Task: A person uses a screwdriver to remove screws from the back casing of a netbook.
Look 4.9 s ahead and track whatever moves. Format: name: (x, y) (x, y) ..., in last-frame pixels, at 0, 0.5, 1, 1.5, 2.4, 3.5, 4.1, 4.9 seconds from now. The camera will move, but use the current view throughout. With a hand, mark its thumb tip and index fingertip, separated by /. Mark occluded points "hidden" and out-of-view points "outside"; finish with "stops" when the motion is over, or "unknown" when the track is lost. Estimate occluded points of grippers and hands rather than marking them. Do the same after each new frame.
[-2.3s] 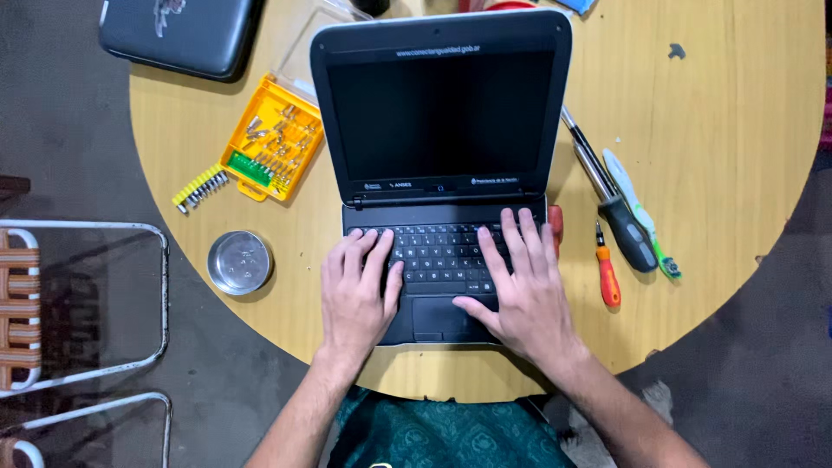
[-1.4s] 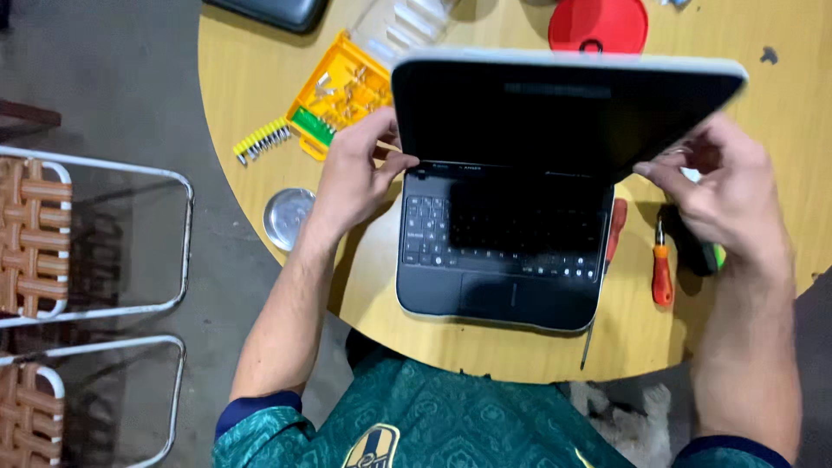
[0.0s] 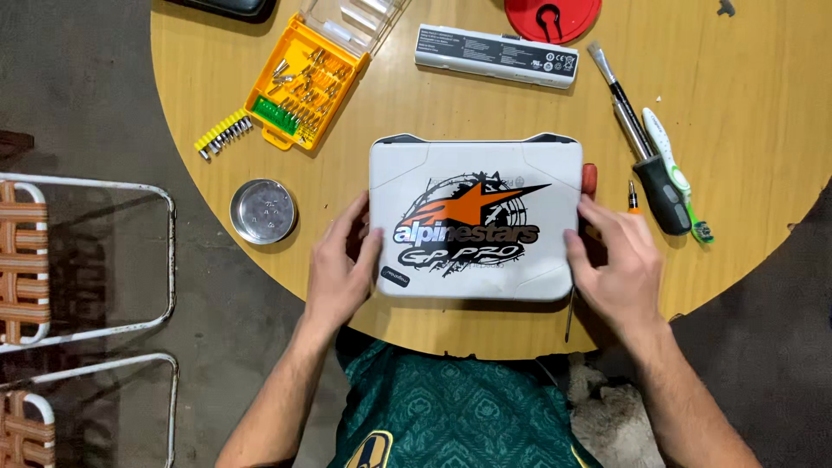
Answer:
white netbook: (476, 218) (472, 213) (455, 225) (458, 226) (465, 223) stops
long red-handled screwdriver: (580, 247) (580, 247) (580, 247) (580, 247) (580, 247) (568, 212) (616, 233) (650, 304)
left hand: (375, 232)/(363, 193) (383, 247)/(365, 183) (379, 250)/(361, 248) (362, 262)/(364, 231) (333, 244)/(343, 243) (306, 194)/(318, 200) (341, 211)/(332, 208) (462, 335)/(456, 332)
right hand: (568, 229)/(578, 207) (561, 232)/(608, 174) (536, 267)/(555, 257) (547, 268)/(533, 242) (589, 244)/(604, 241) (542, 231)/(536, 242) (597, 237)/(584, 245) (616, 313)/(603, 303)

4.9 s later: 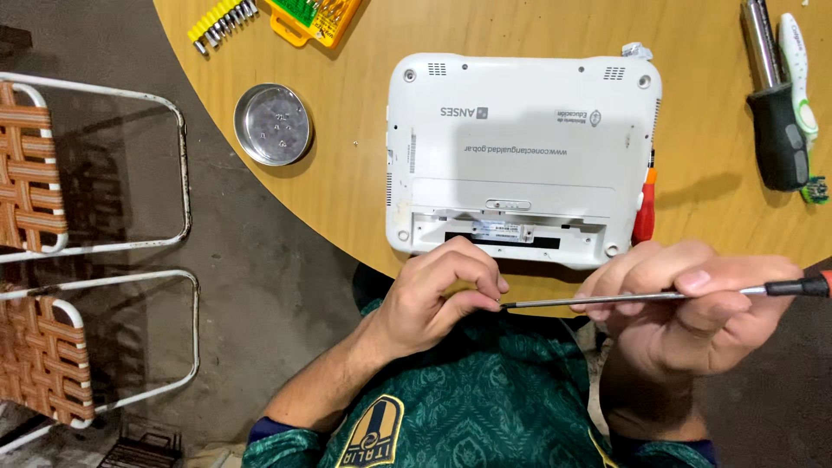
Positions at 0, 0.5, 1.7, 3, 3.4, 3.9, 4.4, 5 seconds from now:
long red-handled screwdriver: (774, 289) (787, 320) (810, 260) outside outside outside outside outside
tiny metal screw: (502, 306) (506, 290) (533, 254) outside outside outside outside (616, 117)
left hand: (500, 297)/(493, 292) (497, 284)/(497, 282) (492, 273)/(481, 269) (438, 126)/(430, 105) (441, 128)/(431, 105) (439, 127)/(431, 107) (491, 63)/outside (621, 122)/(626, 104)
right hand: (735, 300)/(704, 280) (734, 323)/(705, 301) (736, 256)/(686, 249) outside outside outside outside (815, 143)/(773, 135)

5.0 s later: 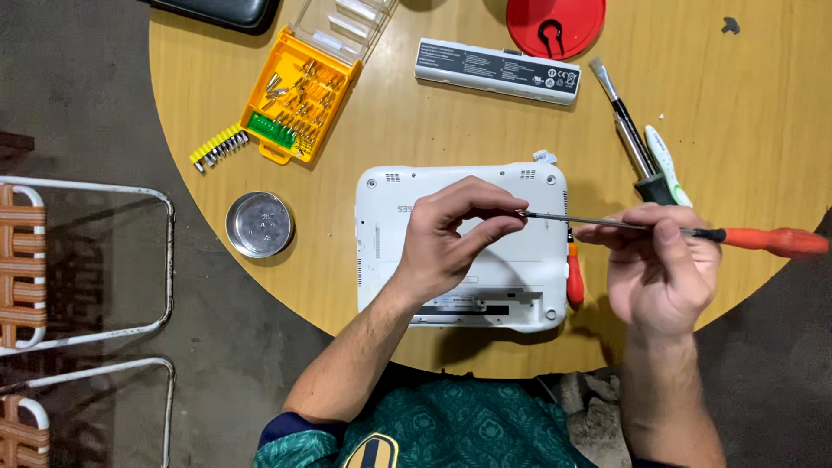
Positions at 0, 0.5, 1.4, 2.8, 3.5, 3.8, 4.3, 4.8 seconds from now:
white netbook: (463, 247) (463, 247) (463, 247) (461, 216) (471, 264) (464, 254) (451, 209) (454, 216)
long red-handled screwdriver: (682, 231) (696, 242) (728, 264) (806, 322) (805, 330) (805, 299) (775, 311) (662, 314)
tiny metal screw: (523, 213) (529, 223) (541, 241) (616, 266) (603, 275) (587, 269) (586, 270) (514, 288)
left hand: (519, 221)/(522, 207) (524, 224)/(527, 217) (546, 269)/(531, 186) (513, 254)/(453, 190) (484, 298)/(467, 220) (500, 360)/(515, 255) (445, 307)/(505, 240) (506, 305)/(507, 234)
right hand: (664, 226)/(638, 220) (677, 237)/(647, 230) (702, 256)/(669, 251) (785, 310)/(751, 302) (776, 315)/(741, 304) (761, 283)/(722, 280) (730, 290)/(696, 290) (605, 299)/(583, 299)

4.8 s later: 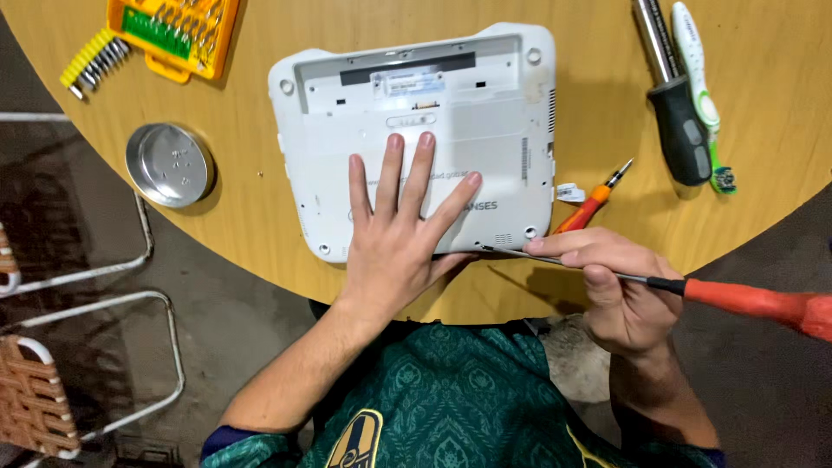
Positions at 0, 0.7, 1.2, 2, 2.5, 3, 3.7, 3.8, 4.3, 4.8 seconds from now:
white netbook: (416, 149) (420, 149) (420, 149) (420, 149) (420, 149) (420, 149) (420, 149) (420, 149) (436, 150) (430, 152)
long red-handled screwdriver: (663, 283) (579, 328) (552, 308) (542, 336) (540, 305) (536, 313) (578, 335) (692, 387) (478, 265) (269, 178)
tiny metal screw: (482, 247) (470, 258) hidden hidden hidden hidden hidden (479, 268) hidden hidden
left hand: (480, 254)/(479, 174) (482, 259)/(469, 174) (494, 263)/(503, 263) (490, 261)/(497, 281) (486, 256)/(503, 261) (487, 256)/(487, 266) (487, 284)/(505, 256) (438, 257)/(438, 222) (363, 257)/(305, 217) (350, 251)/(307, 219)
right hand: (593, 264)/(567, 260) (505, 292)/(506, 280) (489, 272)/(514, 282) (510, 316)/(490, 315) (482, 304)/(499, 285) (491, 293)/(504, 296) (507, 301)/(542, 355) (631, 336)/(662, 347) (410, 244)/(436, 244) (213, 186)/(239, 175)

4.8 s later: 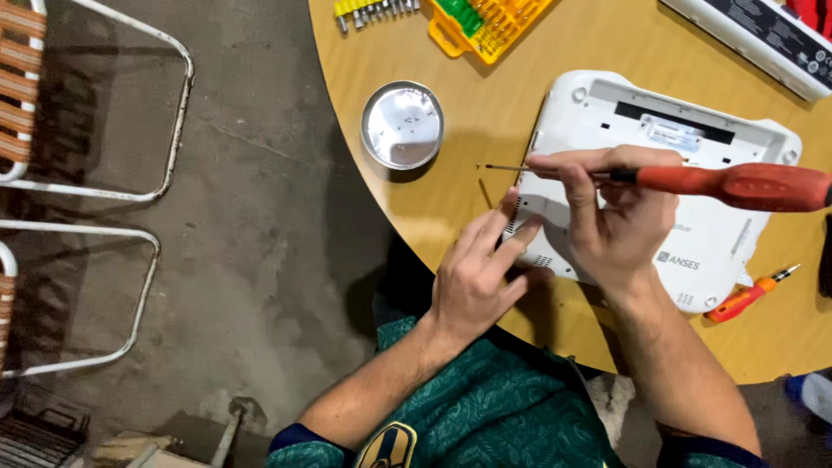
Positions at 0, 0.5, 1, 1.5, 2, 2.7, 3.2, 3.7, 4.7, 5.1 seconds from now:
long red-handled screwdriver: (650, 177) (708, 192) (805, 260) outside outside outside outside outside (782, 329) (741, 340)
tiny metal screw: (477, 166) (498, 179) (551, 210) (606, 242) (665, 276) (657, 284) (652, 269) (658, 265) (562, 271) (558, 268)
left hand: (541, 262)/(536, 220) (511, 240)/(501, 212) (656, 270)/(655, 249) (723, 284)/(730, 280) (738, 302)/(741, 289) (722, 307)/(728, 292) (727, 289)/(739, 273) (735, 276)/(785, 265) (527, 240)/(527, 238) (517, 237)/(525, 244)
right hand: (568, 165)/(577, 162) (641, 163)/(654, 177) (804, 251)/(802, 244) outside outside outside outside outside/(821, 309) (667, 296)/(661, 294) (633, 292)/(635, 289)

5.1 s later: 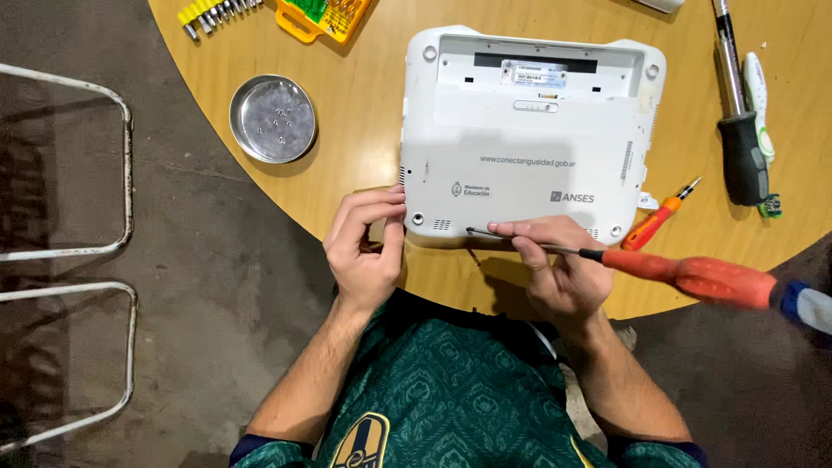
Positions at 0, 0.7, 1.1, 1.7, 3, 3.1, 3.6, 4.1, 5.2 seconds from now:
long red-handled screwdriver: (614, 259) (539, 275) (509, 273) (527, 265) (529, 280) (518, 279) (520, 285) (511, 293) (629, 335)
left hand: (398, 205)/(403, 210) (482, 236)/(486, 239) (469, 236)/(483, 246) (464, 236)/(484, 244) (489, 246)/(493, 247) (465, 241)/(473, 251) (489, 252)/(487, 240) (471, 237)/(478, 249) (491, 258)/(499, 230)
right hand: (513, 235)/(516, 232) (481, 234)/(492, 257) (484, 266)/(483, 244) (498, 255)/(487, 257) (484, 260)/(500, 252) (526, 304)/(487, 254) (490, 267)/(497, 262) (490, 278)/(483, 270) (535, 274)/(518, 264)

